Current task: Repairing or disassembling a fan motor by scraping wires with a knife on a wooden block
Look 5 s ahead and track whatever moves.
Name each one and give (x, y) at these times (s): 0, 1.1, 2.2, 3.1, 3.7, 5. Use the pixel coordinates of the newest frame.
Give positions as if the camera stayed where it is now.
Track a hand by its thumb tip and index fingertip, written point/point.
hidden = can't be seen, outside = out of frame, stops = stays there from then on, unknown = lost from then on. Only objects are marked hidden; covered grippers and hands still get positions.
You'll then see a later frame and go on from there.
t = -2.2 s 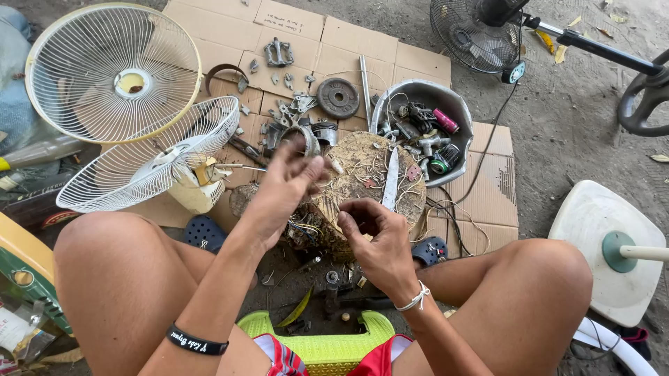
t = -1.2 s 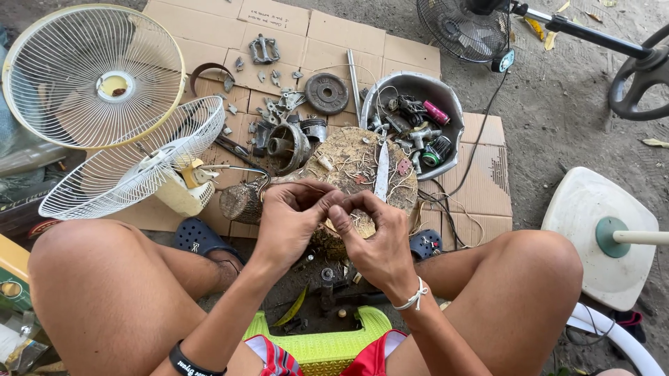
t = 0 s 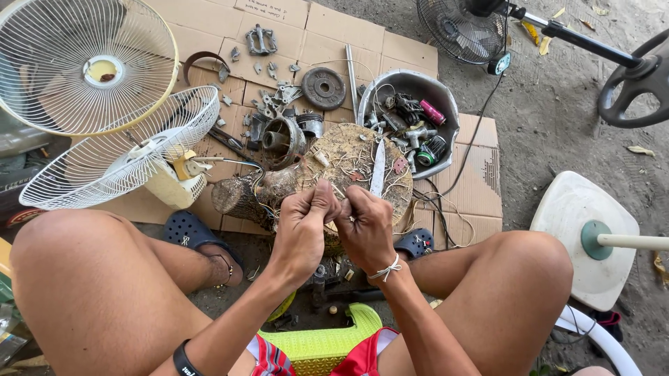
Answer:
thin white insulated wire: (337, 198) (352, 217) (334, 224) (337, 227) (352, 219) (346, 210)
left hand: (324, 176)/(332, 220) (298, 160)/(329, 186) (295, 173)/(340, 189) (335, 212)/(337, 220) (348, 221)/(351, 217) (340, 213)/(346, 237)
right hand: (346, 199)/(347, 217) (406, 179)/(410, 179) (326, 244)/(321, 224) (342, 241)/(339, 233) (347, 229)/(344, 242) (344, 223)/(357, 245)

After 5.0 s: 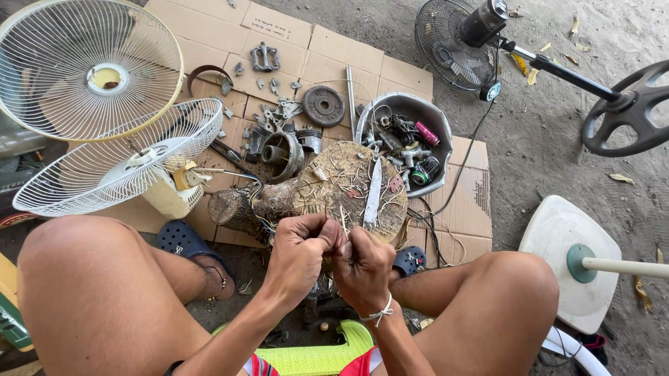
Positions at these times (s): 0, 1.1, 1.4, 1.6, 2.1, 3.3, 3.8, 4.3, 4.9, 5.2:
thin white insulated wire: (343, 222) (328, 253) (329, 268) (332, 263) (330, 255) (307, 258) (326, 220) (347, 220) (357, 232) (371, 235)
left hand: (336, 226)/(342, 250) (324, 214)/(334, 227) (324, 219)/(332, 230) (324, 221)/(332, 227) (301, 195)/(318, 213) (192, 127)/(200, 139) (291, 176)/(304, 194) (306, 204)/(281, 206) (343, 232)/(344, 229) (358, 245)/(360, 246)
right hand: (340, 235)/(352, 257) (327, 256)/(321, 236) (326, 255)/(320, 248) (335, 244)/(332, 240) (332, 248)/(333, 245) (341, 254)/(337, 260) (362, 217)/(376, 182) (354, 234)/(350, 228) (374, 246)/(369, 215) (377, 237)/(381, 234)

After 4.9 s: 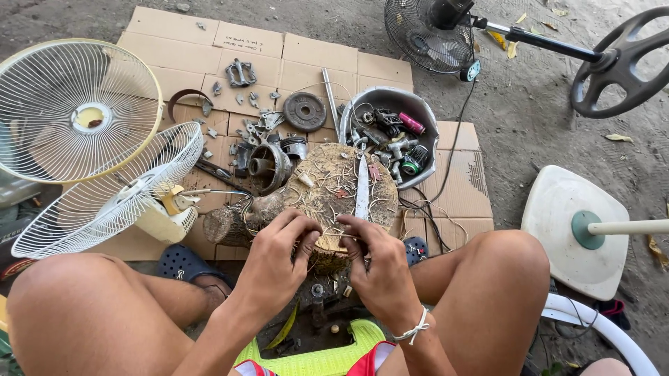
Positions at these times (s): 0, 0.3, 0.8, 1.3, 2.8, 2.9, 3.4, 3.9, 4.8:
thin white insulated wire: (329, 234) (343, 235) (340, 235) (326, 249) (343, 253) (344, 261) (315, 249) (311, 240) (334, 238)
left hand: (315, 236)/(316, 233) (330, 247)/(333, 247) (325, 255)/(334, 244) (317, 253)/(317, 252) (327, 258)/(323, 272) (271, 277)/(293, 260) (303, 260)/(305, 254) (310, 249)/(313, 259) (331, 232)/(347, 239)
right hand: (349, 245)/(338, 215) (349, 236)/(352, 232) (331, 252)/(331, 248) (327, 260)/(329, 263) (373, 203)/(370, 234) (418, 190)/(415, 212) (312, 231)/(317, 236) (314, 235)/(320, 245) (338, 225)/(327, 227)

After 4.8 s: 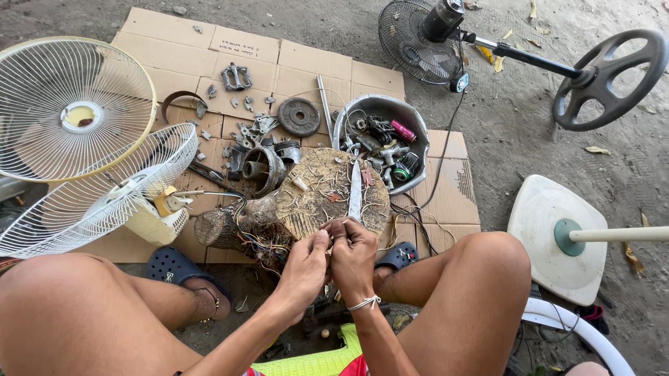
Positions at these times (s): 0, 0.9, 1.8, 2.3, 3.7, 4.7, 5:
thin white insulated wire: (329, 240) (360, 251) (315, 254) (328, 255) (312, 236) (311, 241) (310, 250)
left hand: (327, 234)/(342, 241) (328, 295)/(332, 307) (284, 243)/(277, 229) (313, 247)/(320, 254) (309, 251)/(310, 241) (303, 247)/(304, 240) (304, 257)/(305, 249)
right hand: (334, 227)/(323, 229) (412, 194)/(413, 187) (338, 241)/(331, 236) (343, 237)/(335, 230) (317, 248)/(313, 245) (315, 241)/(316, 248) (318, 257)/(317, 274)

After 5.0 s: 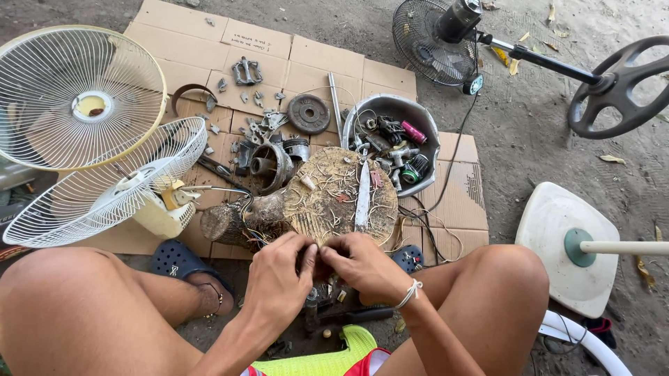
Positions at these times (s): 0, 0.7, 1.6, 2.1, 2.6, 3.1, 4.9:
thin white insulated wire: (318, 245) (306, 232) (346, 259) (316, 238) (312, 249) (310, 242) (351, 225)
left hand: (311, 253)/(312, 245) (302, 253)/(295, 254) (292, 235)/(296, 235) (310, 248)/(310, 244) (303, 259)/(308, 250) (307, 250)/(308, 260) (235, 229)/(247, 235)
right hand: (325, 253)/(323, 270) (306, 257)/(315, 256) (393, 210)/(391, 217) (320, 245)/(324, 245) (318, 254)/(316, 260) (312, 249)/(311, 246) (464, 176)/(460, 180)

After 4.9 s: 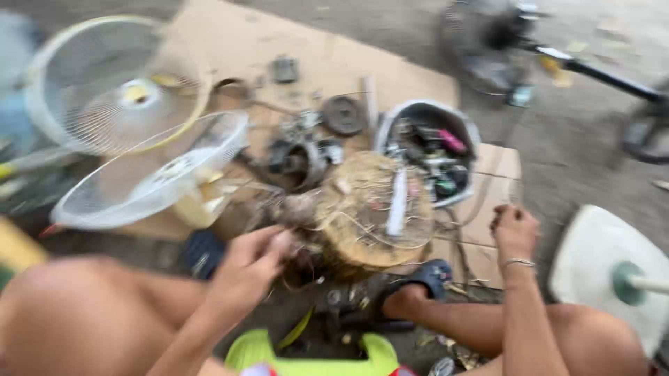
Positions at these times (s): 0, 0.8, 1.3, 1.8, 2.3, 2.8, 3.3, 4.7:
thin white insulated wire: (361, 225) (332, 252) (350, 242) (352, 244) (342, 243) (343, 238) (341, 244) (345, 257)
left hand: (242, 228)/(254, 234) (273, 239)/(273, 243) (338, 251)/(338, 245) (329, 253)/(339, 250) (335, 254)/(343, 246) (335, 252)/(341, 251) (327, 266)/(343, 248) (334, 261)/(334, 258)
right hand: (479, 176)/(475, 179) (377, 257)/(366, 243) (368, 249)/(361, 243) (375, 250)/(360, 238) (345, 250)/(344, 257) (341, 253)/(341, 256) (343, 249)/(344, 260) (348, 253)/(352, 252)

